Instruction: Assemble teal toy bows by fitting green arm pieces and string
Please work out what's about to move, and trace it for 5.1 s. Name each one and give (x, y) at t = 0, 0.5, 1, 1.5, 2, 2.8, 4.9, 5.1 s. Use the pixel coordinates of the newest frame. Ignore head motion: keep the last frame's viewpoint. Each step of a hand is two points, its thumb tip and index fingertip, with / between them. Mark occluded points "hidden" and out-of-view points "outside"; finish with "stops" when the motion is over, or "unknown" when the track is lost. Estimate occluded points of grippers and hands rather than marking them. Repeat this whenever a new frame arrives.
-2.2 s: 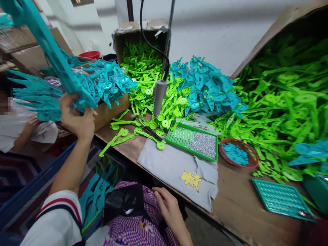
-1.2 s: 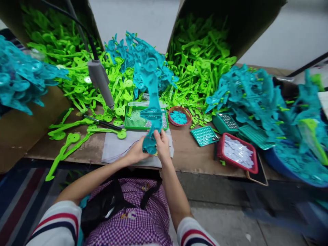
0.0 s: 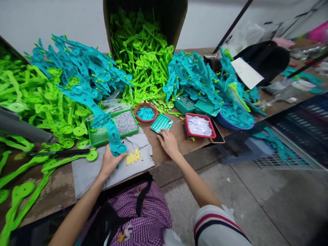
teal toy bow body: (100, 118) (101, 118) (103, 117) (103, 117) (105, 117) (106, 117) (111, 116) (107, 116)
small teal grid tray: (162, 124) (166, 131) stops
left hand: (125, 151)/(116, 145) (125, 152)/(116, 146) (125, 152)/(116, 146) (125, 152)/(117, 145) (125, 152)/(117, 143) (124, 152)/(118, 142) (126, 152)/(119, 142) (126, 152)/(114, 137)
right hand: (158, 135)/(157, 133) (171, 125)/(169, 125) (169, 123)/(167, 123) (168, 124)/(168, 123) (120, 138)/(120, 139) (115, 134)/(113, 135) (120, 135)/(120, 126) (115, 131)/(116, 125)

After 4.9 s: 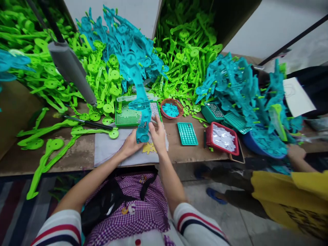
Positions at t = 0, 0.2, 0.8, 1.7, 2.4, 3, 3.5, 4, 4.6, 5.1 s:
teal toy bow body: (141, 103) (137, 102) (153, 131) (145, 140) stops
thin purple string: hidden hidden (137, 172) (138, 156) (119, 176) (130, 158) (135, 160) (133, 155) (158, 165) (141, 162)
left hand: (146, 141)/(141, 129) (147, 141)/(139, 124) (139, 192)/(139, 183) (135, 163)/(131, 156) (125, 178)/(133, 178) (127, 167)/(122, 153) (135, 171)/(130, 156) (123, 159)/(123, 156) (101, 152)/(101, 152) (77, 149)/(77, 153)
right hand: (148, 124)/(148, 115) (146, 118)/(146, 113) (163, 150)/(161, 144) (143, 157)/(138, 153) (122, 177)/(118, 176) (139, 160)/(138, 160) (146, 150)/(146, 153) (144, 152)/(145, 153) (218, 162)/(220, 168) (201, 157)/(203, 158)

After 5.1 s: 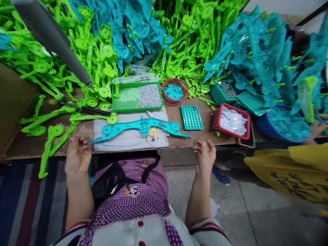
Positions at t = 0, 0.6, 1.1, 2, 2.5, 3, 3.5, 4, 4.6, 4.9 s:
thin purple string: (141, 146) (140, 144) (154, 144) (153, 143) (155, 141) (150, 142) (153, 140) (156, 139) stops
left hand: (75, 134)/(77, 138) (128, 145)/(127, 144) (154, 136)/(155, 138) (152, 138)/(154, 138) (147, 158)/(150, 158) (144, 160)/(148, 158) (138, 142)/(138, 137) (138, 134)/(136, 129) (141, 124)/(137, 127) (141, 126)/(135, 129)
right hand: (206, 142)/(208, 142) (154, 135)/(153, 140) (157, 132)/(158, 141) (158, 143)/(159, 142) (144, 152)/(135, 143) (144, 158)/(136, 158) (157, 145)/(154, 144) (171, 121)/(169, 123) (158, 126)/(157, 128) (159, 127)/(157, 130)

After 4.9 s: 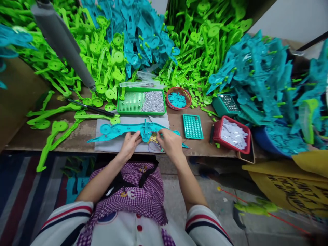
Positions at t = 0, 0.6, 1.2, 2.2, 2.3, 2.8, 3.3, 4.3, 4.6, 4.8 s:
teal toy bow body: (146, 130) (146, 129) (144, 129) (145, 131) (144, 131) (142, 131) (135, 131) (125, 131) stops
thin purple string: (155, 146) (154, 144) (154, 145) (155, 145) (155, 144) (149, 142) (137, 132) (140, 132) (136, 129) (134, 127)
left hand: (141, 129)/(135, 132) (142, 129)/(140, 132) (141, 130)/(139, 133) (140, 130)/(141, 131) (138, 127)/(138, 129) (86, 117)/(83, 120) (80, 125)/(77, 124) (83, 124)/(81, 124) (68, 122)/(65, 124) (62, 117)/(61, 123)
right hand: (159, 133)/(157, 135) (155, 134)/(154, 135) (150, 134)/(150, 135) (153, 132)/(152, 126) (152, 132)/(151, 128) (155, 134)/(152, 131) (154, 138)/(154, 138) (187, 138)/(189, 139) (189, 118)/(192, 122) (172, 117)/(174, 123)

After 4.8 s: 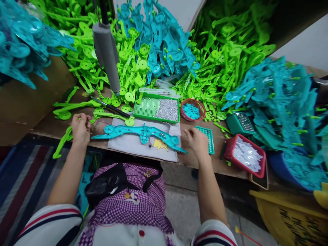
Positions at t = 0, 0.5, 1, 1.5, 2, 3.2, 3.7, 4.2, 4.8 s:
teal toy bow body: (145, 133) (145, 133) (145, 133) (143, 134) (141, 135) (144, 136) (145, 136) (145, 136) (140, 138)
thin purple string: (143, 131) (141, 131) (142, 130) (144, 134) (186, 140) stops
green arm piece with disc: (66, 107) (66, 107) (66, 107) (66, 107) (66, 107) (66, 107) (74, 107) (59, 81) (85, 117)
green arm piece with disc: (76, 106) (76, 106) (76, 106) (76, 106) (76, 106) (76, 106) (76, 106) (67, 69) (61, 92)
left hand: (84, 112)/(82, 117) (83, 116)/(80, 117) (91, 118)/(88, 118) (77, 123)/(76, 124) (87, 135)/(90, 134) (71, 114)/(55, 103) (77, 116)/(64, 103) (61, 89)/(62, 84) (91, 126)/(89, 118)
right hand: (186, 128)/(187, 133) (185, 132)/(186, 136) (171, 135)/(175, 124) (159, 139)/(158, 134) (159, 139)/(159, 134) (159, 140)/(159, 132) (159, 139)/(159, 132) (158, 139)/(158, 132) (152, 134)/(145, 127)

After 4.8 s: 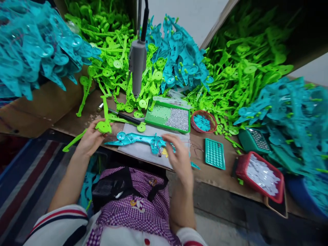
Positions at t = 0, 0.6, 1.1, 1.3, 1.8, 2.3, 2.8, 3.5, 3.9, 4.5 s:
thin purple string: (197, 151) (197, 151) (197, 151) (197, 151) (157, 146) (155, 147) (137, 164) (130, 155) (137, 162) (129, 157)
green arm piece with disc: (105, 120) (103, 130) (130, 137) (151, 135) (154, 134) (151, 140) (131, 139) (121, 135) (125, 136) (126, 135)
left hand: (107, 128)/(106, 120) (109, 139)/(108, 132) (126, 154)/(129, 144) (109, 139)/(114, 135) (114, 125)/(118, 124) (108, 134)/(110, 135) (122, 172)/(122, 174) (115, 151)/(117, 152) (125, 166)/(125, 168) (119, 160)/(120, 160)
right hand: (165, 142)/(158, 134) (127, 131)/(126, 125) (130, 138)/(130, 131) (149, 137)/(146, 133) (155, 138)/(151, 134) (152, 145)/(148, 143) (133, 134)/(128, 129) (130, 145)/(127, 137) (135, 152)/(130, 137) (133, 150)/(130, 139)

